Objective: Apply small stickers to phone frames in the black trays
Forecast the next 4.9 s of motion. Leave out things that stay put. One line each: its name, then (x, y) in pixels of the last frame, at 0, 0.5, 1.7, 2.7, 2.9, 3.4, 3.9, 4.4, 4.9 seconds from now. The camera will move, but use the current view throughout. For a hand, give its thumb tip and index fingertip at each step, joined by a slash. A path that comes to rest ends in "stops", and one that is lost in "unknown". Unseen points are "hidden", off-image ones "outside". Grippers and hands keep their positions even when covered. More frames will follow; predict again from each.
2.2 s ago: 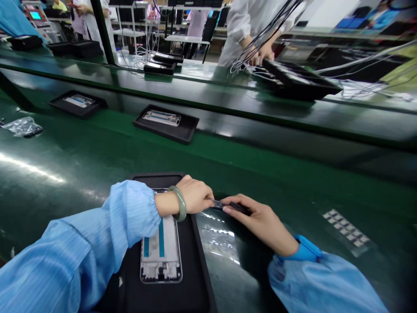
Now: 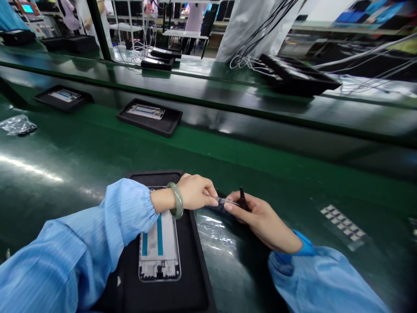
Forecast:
black tweezers: (243, 199) (246, 200) (246, 200) (250, 182) (246, 182) (243, 178) (244, 175) (235, 186) (234, 181)
clear sheet of small stickers: (221, 204) (229, 193) (228, 192) (230, 188) (227, 181) (224, 180) stops
left hand: (217, 204)/(214, 199) (220, 189)/(221, 190) (220, 191)/(218, 190) (224, 189)/(222, 186) (223, 188)/(222, 179) (218, 192)/(222, 168) (218, 191)/(220, 174) stops
right hand: (223, 203)/(225, 206) (239, 197)/(232, 195) (233, 198)/(231, 189) (231, 184)/(237, 191) (230, 183)/(234, 188) (226, 179)/(231, 182) (229, 174)/(231, 182) (224, 186)/(222, 180) (221, 183)/(226, 188)

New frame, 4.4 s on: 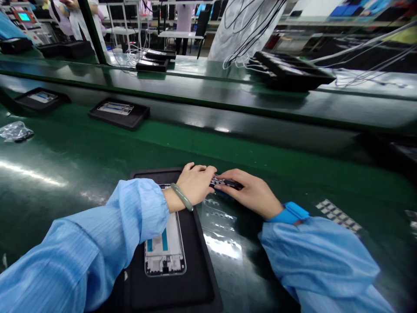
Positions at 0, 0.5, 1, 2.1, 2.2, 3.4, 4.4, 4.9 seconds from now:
black tweezers: (229, 183) (228, 179) (229, 175) (223, 181) (223, 179) (263, 175) (261, 175) (223, 177)
clear sheet of small stickers: (218, 182) (217, 180) (215, 180) (215, 179) (215, 179) (221, 180) (219, 180) (208, 176)
small silver sticker: hidden hidden hidden hidden hidden hidden (229, 177) (187, 190)
left hand: (213, 189)/(216, 173) (213, 189)/(218, 173) (213, 189)/(217, 170) (212, 188)/(215, 164) (213, 189)/(214, 163) (223, 200)/(231, 189) (228, 187)/(223, 184) (180, 198)/(177, 194)
right hand: (219, 184)/(217, 179) (215, 182)/(221, 186) (215, 177)/(219, 183) (217, 180)/(211, 179) (217, 178)/(212, 177) (245, 169)/(254, 173) (244, 164)/(251, 171) (202, 173)/(211, 172)

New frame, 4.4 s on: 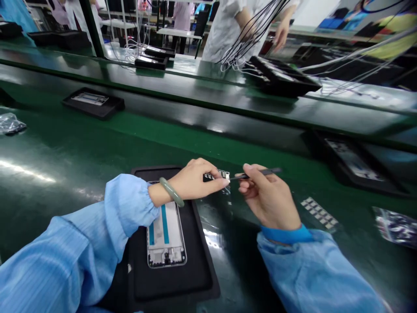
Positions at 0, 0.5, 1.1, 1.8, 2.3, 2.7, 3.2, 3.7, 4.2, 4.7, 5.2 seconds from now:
black tweezers: (257, 174) (223, 176) (182, 171) (178, 174) (178, 174) (187, 167) (177, 172) (178, 175) (178, 177) stops
clear sheet of small stickers: (216, 178) (207, 174) stops
small silver sticker: (227, 176) (188, 187) (156, 183) (153, 185) stops
left hand: (225, 185)/(221, 182) (181, 195)/(177, 192) (156, 214)/(153, 195) (156, 215)/(153, 195) (156, 213)/(159, 192) (156, 211)/(159, 192) unknown
right hand: (242, 164)/(247, 170) (204, 171)/(211, 171) (164, 170)/(172, 173) (160, 173)/(168, 176) (159, 174)/(168, 177) (166, 167)/(174, 167) (160, 175)/(166, 173) (162, 176)/(166, 175) (162, 177)/(164, 177) (162, 179)/(163, 178) (160, 179)/(161, 179)

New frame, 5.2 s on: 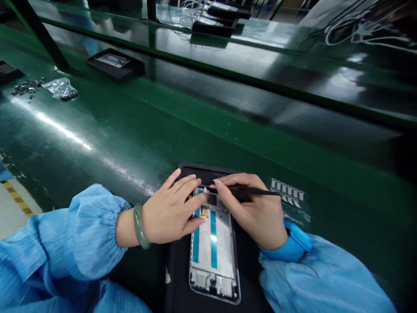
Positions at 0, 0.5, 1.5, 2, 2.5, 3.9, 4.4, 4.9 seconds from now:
black tweezers: (244, 190) (241, 189) (239, 187) (243, 187) (248, 183) (321, 188) (403, 188) (391, 187)
black tray with phone frame: (214, 241) (214, 241) (214, 241) (214, 241) (214, 241) (214, 241) (219, 235) (219, 111)
black tray with phone frame: hidden hidden hidden outside outside outside outside (399, 152)
left hand: (204, 220)/(208, 196) (205, 220)/(208, 197) (204, 220)/(208, 195) (203, 219)/(207, 196) (204, 221)/(209, 196) (223, 233)/(226, 217) (276, 258)/(249, 238) (206, 136)/(202, 127)
right hand: (218, 184)/(220, 183) (218, 183)/(219, 182) (215, 182)/(217, 182) (220, 180)/(225, 182) (220, 178)/(227, 178) (294, 174)/(279, 178) (382, 182)/(391, 190) (367, 179)/(376, 183)

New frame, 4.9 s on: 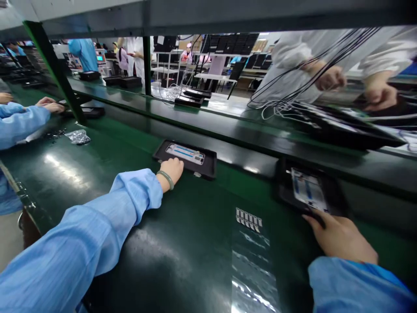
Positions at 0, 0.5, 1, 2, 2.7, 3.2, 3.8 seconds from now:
black tweezers: (317, 218) (249, 213) (254, 275) (285, 238) (231, 217) (211, 206) (207, 208)
clear sheet of small stickers: (249, 220) (249, 220) (249, 220) (243, 235) (241, 231) (239, 229) (239, 229)
black tray with phone frame: (186, 157) (186, 147) stops
black tray with phone frame: (309, 190) (255, 183) (197, 242) (184, 272) stops
small silver sticker: hidden hidden hidden (253, 239) (200, 222) (185, 216) (183, 218)
left hand: (183, 174)/(181, 167) (199, 182)/(196, 165) (175, 235)/(176, 191) (248, 277)/(249, 254) (192, 229)/(192, 230) (177, 241)/(177, 226) (177, 240)/(178, 226)
right hand: (303, 213)/(308, 215) (254, 211)/(246, 202) (242, 260)/(229, 255) (262, 224)/(270, 227) (214, 206)/(219, 206) (193, 201)/(197, 205) (191, 202)/(194, 209)

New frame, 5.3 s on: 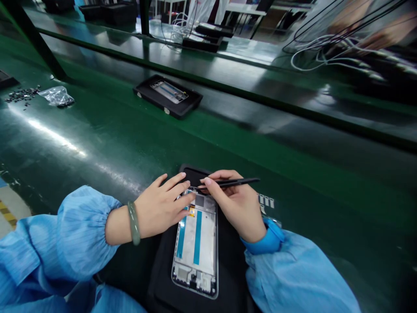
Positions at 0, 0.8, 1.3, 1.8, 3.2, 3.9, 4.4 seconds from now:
black tweezers: (229, 183) (229, 186) (229, 187) (228, 187) (223, 185) (213, 187) (222, 184)
right hand: (205, 179)/(210, 178) (207, 180)/(209, 179) (208, 181)/(209, 181) (208, 181)/(208, 181) (204, 180)/(203, 180) (201, 181)/(198, 180) (204, 178)/(204, 176)

